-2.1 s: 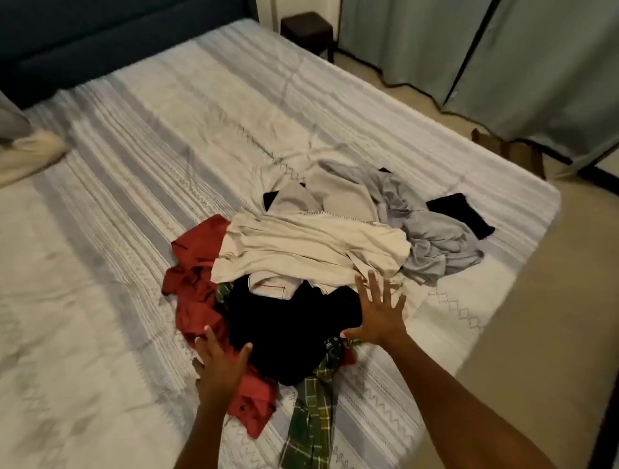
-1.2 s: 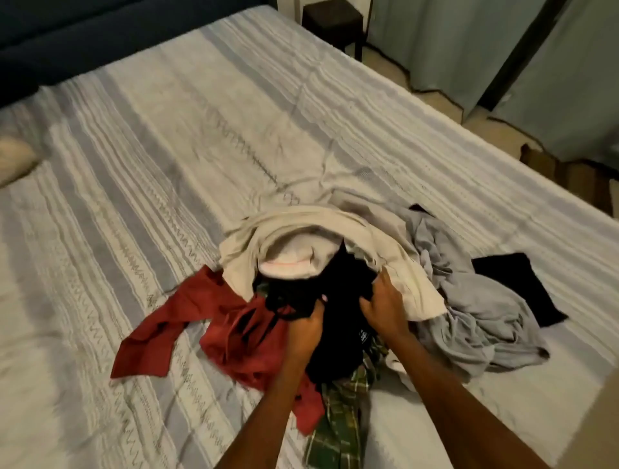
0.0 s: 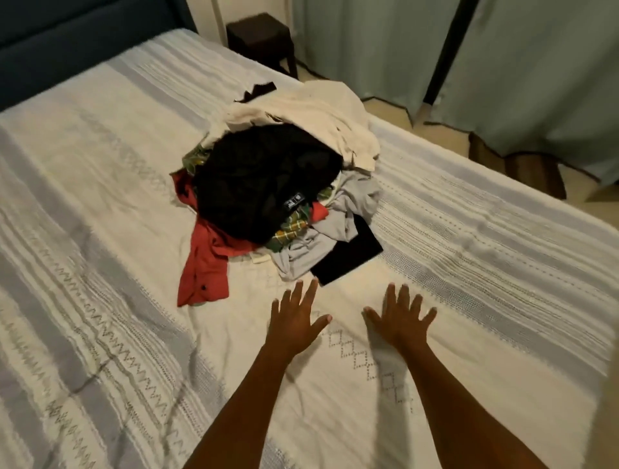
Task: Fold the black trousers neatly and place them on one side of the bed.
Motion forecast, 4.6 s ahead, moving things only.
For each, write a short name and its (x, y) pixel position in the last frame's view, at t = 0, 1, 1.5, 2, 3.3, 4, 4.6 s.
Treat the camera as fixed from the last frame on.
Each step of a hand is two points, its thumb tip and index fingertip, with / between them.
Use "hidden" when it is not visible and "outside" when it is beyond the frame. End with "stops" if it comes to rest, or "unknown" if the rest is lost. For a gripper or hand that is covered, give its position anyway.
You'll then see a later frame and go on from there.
black trousers: (261, 179) (261, 179) (261, 179) (261, 179) (227, 296) (234, 401) outside
left hand: (329, 314)/(312, 278) (341, 300)/(327, 275) (342, 310)/(331, 281) (250, 331)/(254, 319) (197, 440)/(195, 434) outside outside
right hand: (368, 307)/(393, 283) (372, 312)/(397, 289) (366, 326)/(382, 313) (274, 387)/(307, 355) (262, 454)/(249, 444) outside outside

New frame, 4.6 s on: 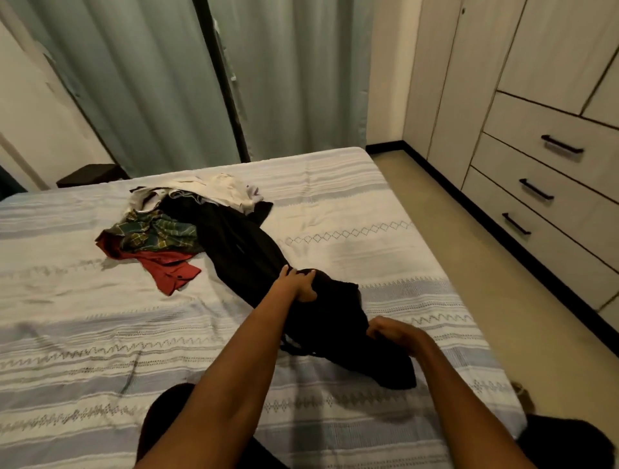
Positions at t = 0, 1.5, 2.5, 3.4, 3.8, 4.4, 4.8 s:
black trousers: (295, 300) (288, 306) (319, 351) (307, 330) (308, 271) stops
pile of mixed clothes: (179, 220) (179, 220) (179, 220) (179, 220) (203, 236) (189, 228) (181, 219)
left hand: (313, 294)/(311, 269) (203, 265)/(208, 271) (251, 359)/(242, 358) (230, 292)/(231, 286) (239, 283)/(220, 254) (128, 213)/(117, 203) (152, 231)/(152, 228)
right hand: (370, 338)/(378, 333) (254, 259)/(256, 254) (245, 321)/(251, 308) (278, 262)/(279, 254) (240, 269)/(267, 240) (139, 205)/(159, 183) (174, 223)/(172, 227)

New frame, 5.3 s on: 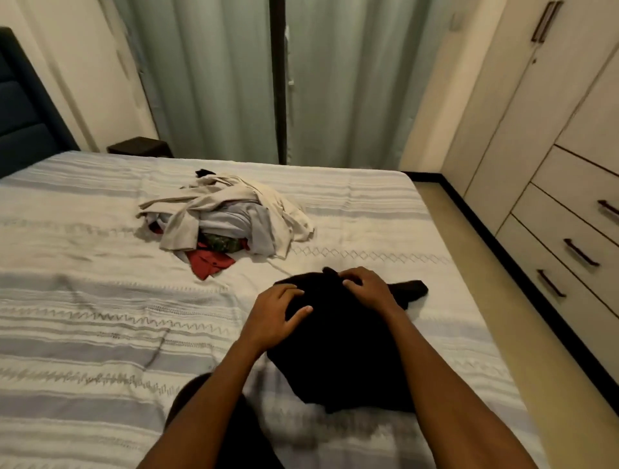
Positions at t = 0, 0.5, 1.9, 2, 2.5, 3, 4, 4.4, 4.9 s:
black trousers: (343, 343) (352, 335) (288, 351) (285, 355) (272, 321) (301, 284) (406, 122) outside (483, 8)
left hand: (308, 306)/(302, 292) (303, 348)/(314, 332) (314, 324)/(308, 325) (299, 328)/(303, 321) (244, 261)/(246, 261) (235, 302)/(235, 298) outside unknown
right hand: (344, 281)/(338, 278) (406, 368)/(405, 337) (339, 340)/(335, 330) (345, 342)/(342, 343) (300, 397)/(313, 365) (373, 257)/(371, 230) outside unknown

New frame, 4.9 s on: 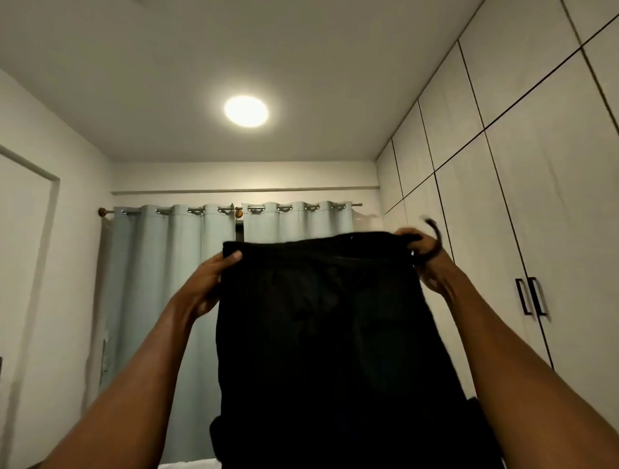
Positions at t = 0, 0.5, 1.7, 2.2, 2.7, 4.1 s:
black trousers: (334, 353) (315, 385) (322, 422) (318, 382) (331, 455) outside
left hand: (239, 255)/(247, 254) (226, 286)/(234, 288) (276, 354)/(260, 339) (284, 284)/(280, 288) (292, 373)/(284, 383) outside
right hand: (404, 249)/(392, 238) (386, 269)/(377, 273) (328, 329)/(324, 324) (344, 273)/(349, 273) (344, 355)/(347, 369) outside

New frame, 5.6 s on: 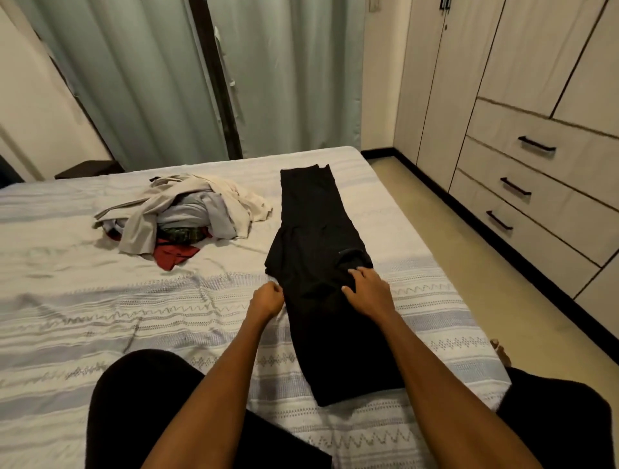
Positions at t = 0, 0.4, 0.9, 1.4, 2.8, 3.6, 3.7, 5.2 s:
black trousers: (327, 280) (319, 272) (319, 255) (315, 223) (312, 197) (320, 202) (321, 212) (323, 290)
left hand: (276, 294)/(281, 296) (272, 256)/(266, 256) (271, 242)/(271, 243) (297, 209)/(291, 205) (295, 167)/(293, 179) (294, 178)/(299, 171) (292, 179)/(299, 179) (281, 270)/(263, 276)
right hand: (345, 288)/(351, 272) (327, 243)/(330, 235) (336, 223)/(345, 220) (326, 201)/(335, 194) (325, 166)/(330, 170) (340, 175)/(334, 165) (344, 183)/(336, 173) (331, 264)/(332, 255)

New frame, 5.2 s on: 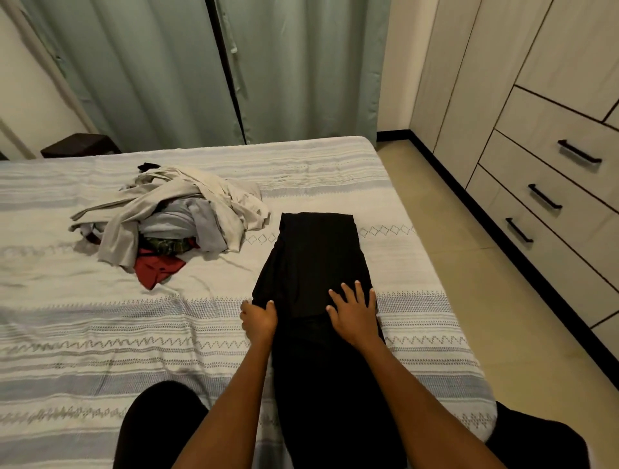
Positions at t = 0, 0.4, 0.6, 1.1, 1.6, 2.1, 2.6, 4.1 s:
black trousers: (319, 329) (322, 333) (331, 337) (330, 334) (328, 307) (327, 251) (317, 249) (346, 320)
left hand: (273, 304)/(253, 307) (268, 303)/(265, 293) (286, 316)/(289, 297) (291, 325)/(289, 304) (279, 312)/(289, 306) (267, 303)/(273, 307) (286, 280)/(284, 297) (335, 304)/(329, 281)
right hand: (330, 305)/(332, 290) (333, 315)/(331, 306) (382, 331)/(374, 321) (400, 442)/(397, 392) (386, 366)/(385, 350) (355, 206)/(351, 201) (334, 198)/(344, 207) (343, 311)/(349, 286)

